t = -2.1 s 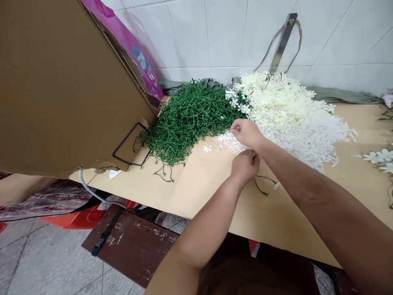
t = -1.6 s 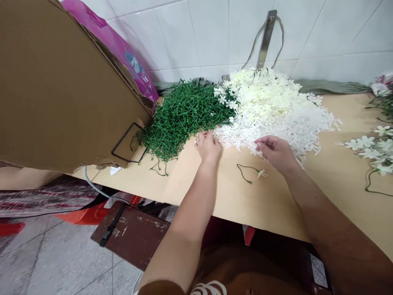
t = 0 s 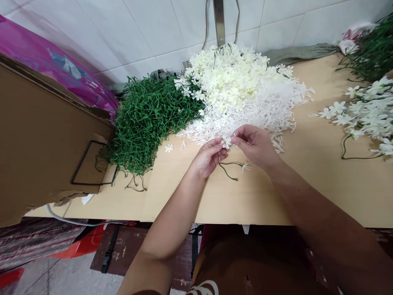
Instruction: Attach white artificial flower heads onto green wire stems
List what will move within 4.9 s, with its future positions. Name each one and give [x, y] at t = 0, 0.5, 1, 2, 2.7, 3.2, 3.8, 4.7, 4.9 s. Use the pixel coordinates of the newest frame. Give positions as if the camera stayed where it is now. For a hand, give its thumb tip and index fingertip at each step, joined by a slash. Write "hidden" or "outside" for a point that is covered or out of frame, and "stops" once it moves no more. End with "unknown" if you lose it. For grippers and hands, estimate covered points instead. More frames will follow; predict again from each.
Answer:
forked green stem with a white blossom: [231, 168] [231, 168] [231, 168] [230, 169] [223, 157] [223, 149] [225, 153] stops
small white flower head: [227, 143] [226, 142] [227, 144] [241, 134] [233, 142] [230, 143] [229, 143] [226, 145] [226, 146]
thin white plastic stamen: [232, 138] [228, 141] [230, 142] [245, 132] [238, 139] [234, 141] hidden hidden hidden
left hand: [228, 144]/[223, 142] [231, 145]/[225, 143] [229, 142]/[224, 141] [232, 181]/[231, 176] [228, 145]/[223, 142] [231, 142]/[224, 146] [232, 142]/[224, 149] [232, 145]/[221, 150] [232, 145]/[220, 151]
right hand: [231, 139]/[233, 140] [230, 143]/[230, 145] [222, 145]/[232, 142] [234, 136]/[239, 134] [233, 142]/[235, 141] [230, 142]/[234, 142] [223, 145]/[233, 143] [220, 148]/[229, 147] [219, 150]/[229, 149]

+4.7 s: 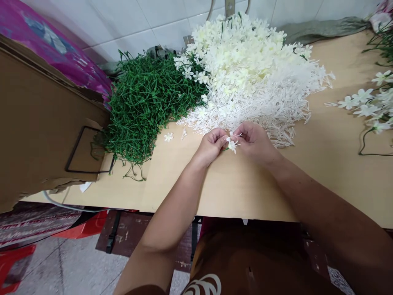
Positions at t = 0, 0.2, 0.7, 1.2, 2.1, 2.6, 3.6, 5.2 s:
pile of assembled white flower sprigs: [373, 105] [373, 105] [373, 105] [373, 105] [373, 105] [373, 105] [373, 105] outside
right hand: [225, 138]/[235, 138] [224, 140]/[235, 140] [231, 135]/[236, 135] [231, 135]/[238, 135] [231, 136]/[239, 134] [226, 144]/[236, 137] [227, 142]/[237, 137] outside

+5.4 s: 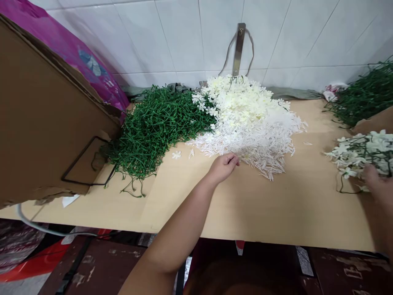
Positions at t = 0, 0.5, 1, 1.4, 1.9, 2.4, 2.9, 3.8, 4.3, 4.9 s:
pile of assembled white flower sprigs: [353, 150] [356, 146] [338, 148] stops
small white flower head: hidden hidden hidden hidden hidden hidden [218, 125] [234, 149] [235, 154] [229, 151]

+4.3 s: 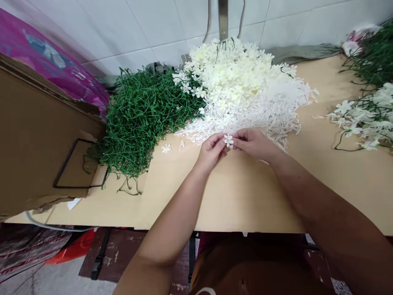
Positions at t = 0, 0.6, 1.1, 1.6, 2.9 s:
small white flower head: [228, 141] [222, 137] [220, 136] [225, 139] [222, 142]
left hand: [232, 137]/[229, 139] [229, 137]/[222, 136] [225, 138]/[221, 134] [225, 142]/[224, 136] [219, 149]/[212, 149]
right hand: [228, 142]/[234, 148] [235, 137]/[232, 126] [231, 141]/[231, 141] [231, 142]/[232, 145] [224, 141]/[226, 142]

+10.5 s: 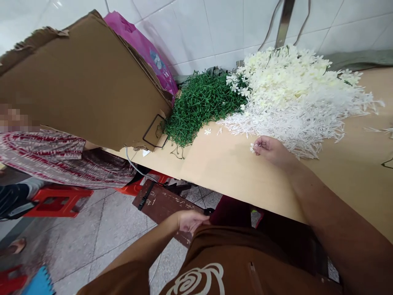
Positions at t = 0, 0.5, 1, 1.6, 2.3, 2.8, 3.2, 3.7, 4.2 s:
small white flower head: [252, 148] [254, 148] [252, 152] [251, 150] [249, 149] [253, 144] [264, 136] [263, 136] [261, 139]
thin green wire stem: hidden hidden hidden hidden [177, 102] [169, 85] [250, 141] [246, 136] [244, 135]
right hand: [249, 147]/[256, 148] [252, 150]/[257, 149] [252, 152]/[256, 153] [251, 151]/[255, 152] [249, 149]/[252, 151] [250, 144]/[256, 147] [264, 135]/[266, 138] [263, 135]/[267, 139] [256, 140]/[265, 140]

